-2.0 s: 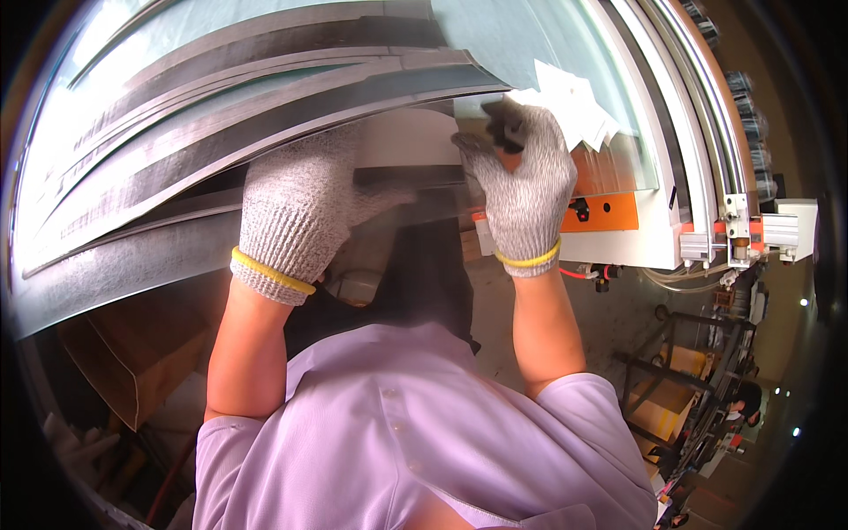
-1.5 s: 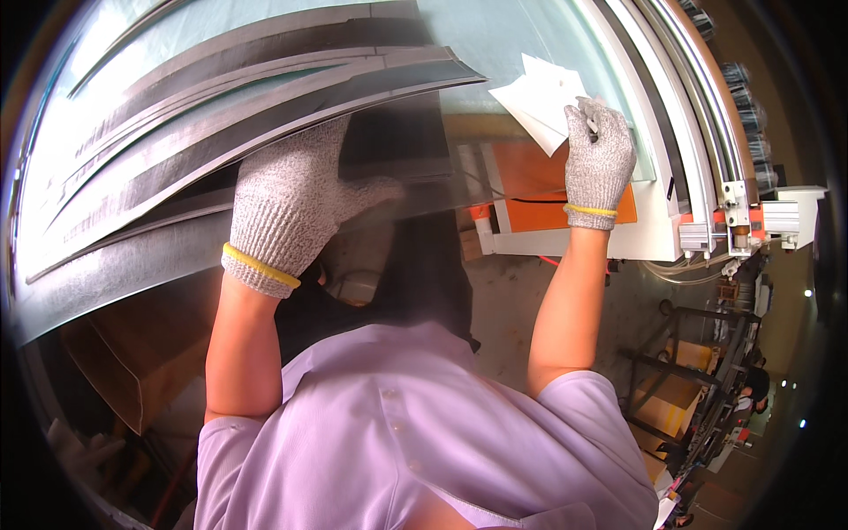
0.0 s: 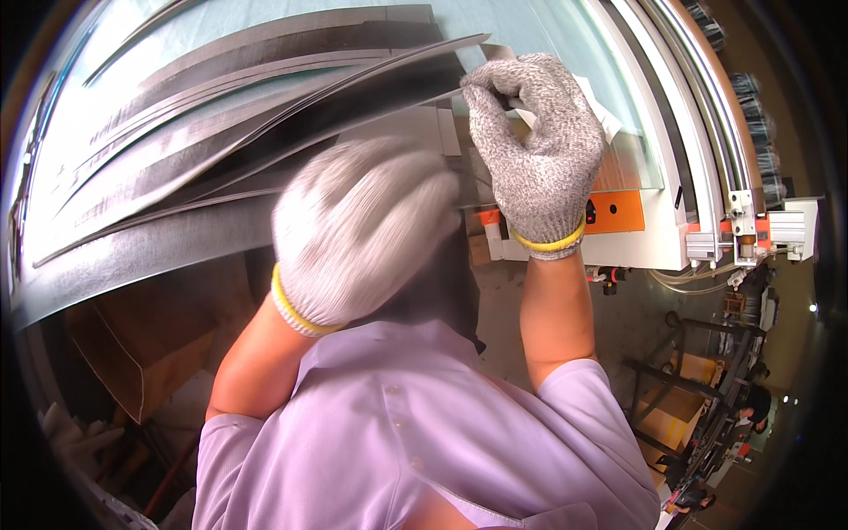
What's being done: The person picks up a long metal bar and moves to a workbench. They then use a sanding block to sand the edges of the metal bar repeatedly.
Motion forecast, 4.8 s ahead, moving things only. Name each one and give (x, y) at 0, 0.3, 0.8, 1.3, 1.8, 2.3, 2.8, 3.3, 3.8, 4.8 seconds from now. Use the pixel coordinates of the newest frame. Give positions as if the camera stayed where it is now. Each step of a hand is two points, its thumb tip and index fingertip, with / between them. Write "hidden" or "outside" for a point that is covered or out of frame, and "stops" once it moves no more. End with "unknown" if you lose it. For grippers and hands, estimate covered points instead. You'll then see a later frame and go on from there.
bunch of long gray metal strips: (265, 119) (267, 127) (278, 111) (280, 111) (281, 112) (269, 118) (260, 128) (269, 123) (273, 129) (278, 106)
white paper slip: (398, 126) (398, 126) (398, 126) (398, 126) (398, 126) (398, 126) (401, 139) (519, 104) hidden hidden
small dark sanding piece: (497, 54) (506, 103) (445, 108) (444, 106) (443, 115) hidden hidden hidden hidden hidden
left hand: (427, 199)/(439, 161) (405, 145)/(408, 118) (402, 148)/(413, 120) (397, 150)/(409, 119) (406, 151)/(411, 118) (410, 160)/(391, 96) (409, 190)/(364, 119) (408, 152)/(368, 103) (429, 200)/(435, 171) (393, 141)/(404, 116)
right hand: (469, 94)/(478, 83) (505, 108)/(509, 77) (458, 111)/(455, 98) (458, 114)/(453, 101) (453, 121)/(451, 109) (466, 111)/(461, 98) (446, 127)/(447, 125) (508, 125)/(509, 115) (447, 115)/(436, 89) (449, 108)/(448, 98)

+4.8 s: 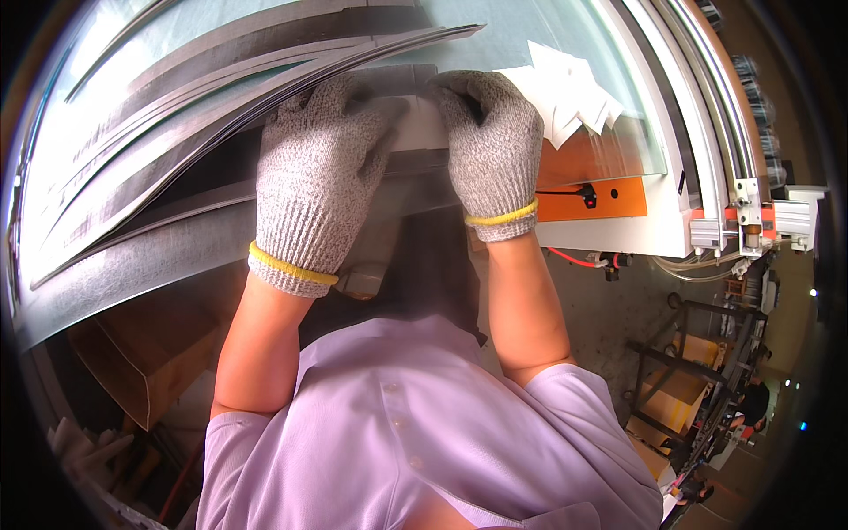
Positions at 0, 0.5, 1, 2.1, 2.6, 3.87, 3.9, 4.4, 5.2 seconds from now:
bunch of long gray metal strips: (257, 106) (259, 107) (258, 110) (257, 108) (252, 113) (247, 122) stops
left hand: (382, 135)/(392, 107) (385, 134)/(393, 104) (384, 138)/(396, 108) (385, 137)/(391, 105) (388, 139)/(390, 106) (396, 144)/(385, 104) (397, 145)/(387, 104) (402, 162)/(362, 96) (397, 176)/(348, 93)
right hand: (441, 97)/(440, 86) (441, 100)/(437, 91) (449, 106)/(443, 93) (446, 123)/(437, 108) (452, 96)/(454, 90) (448, 122)/(428, 101) (448, 122)/(428, 103) (429, 98)/(436, 96) (477, 119)/(488, 118)

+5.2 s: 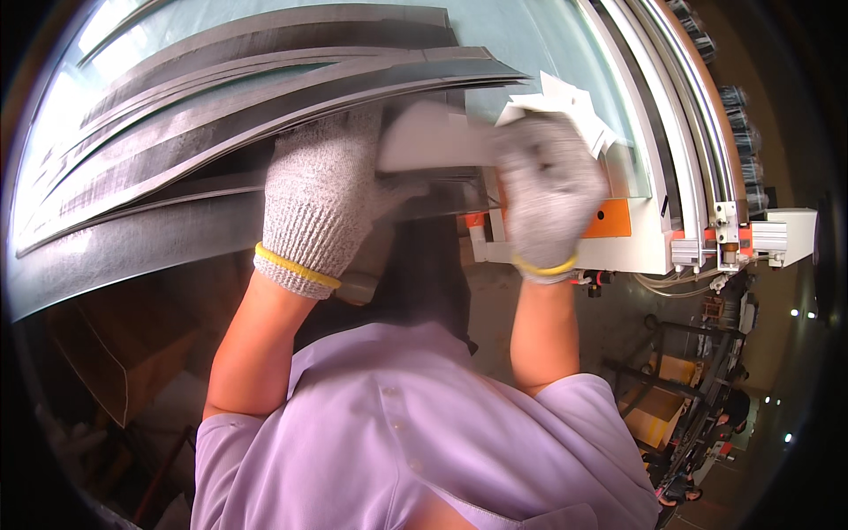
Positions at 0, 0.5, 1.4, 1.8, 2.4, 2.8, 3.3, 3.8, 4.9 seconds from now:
bunch of long gray metal strips: (270, 117) (276, 116) (278, 116) (278, 117) (278, 120) (286, 115) (285, 102) stops
white paper slip: (437, 138) (514, 106) hidden hidden hidden hidden hidden hidden hidden
left hand: (412, 182)/(374, 99) (402, 174)/(369, 86) (396, 183)/(398, 104) (400, 179)/(380, 98) (366, 142)/(361, 126) (427, 173)/(431, 136) (421, 148)/(431, 122) stops
right hand: (494, 135)/(504, 135) (521, 131)/(514, 102) (451, 102)/(457, 100) (471, 133)/(465, 124) (459, 116)/(444, 102) (469, 109)/(457, 99) (477, 116)/(474, 110) (480, 122)/(477, 119) (476, 129)/(479, 122)

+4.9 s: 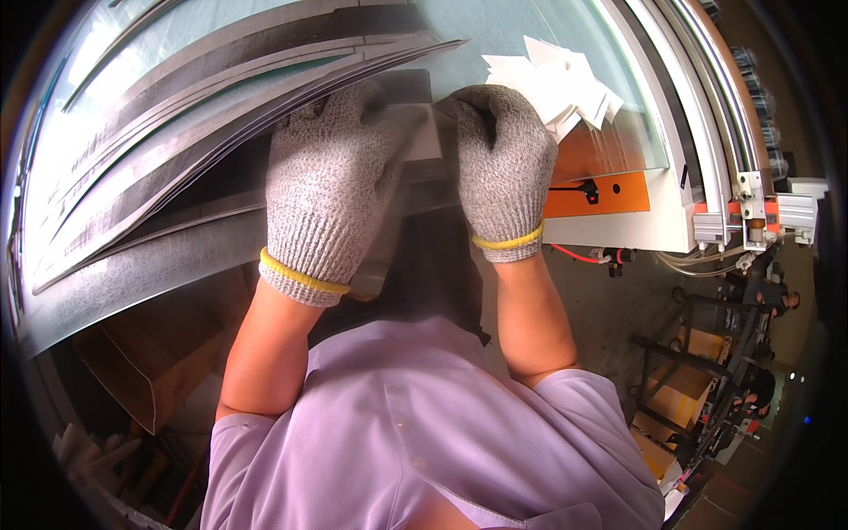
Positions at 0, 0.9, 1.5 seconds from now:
left hand: (395, 142)/(408, 113) (416, 146)/(421, 110) (402, 152)/(411, 119)
right hand: (458, 111)/(460, 103) (477, 114)/(477, 101) (456, 102)/(454, 94)

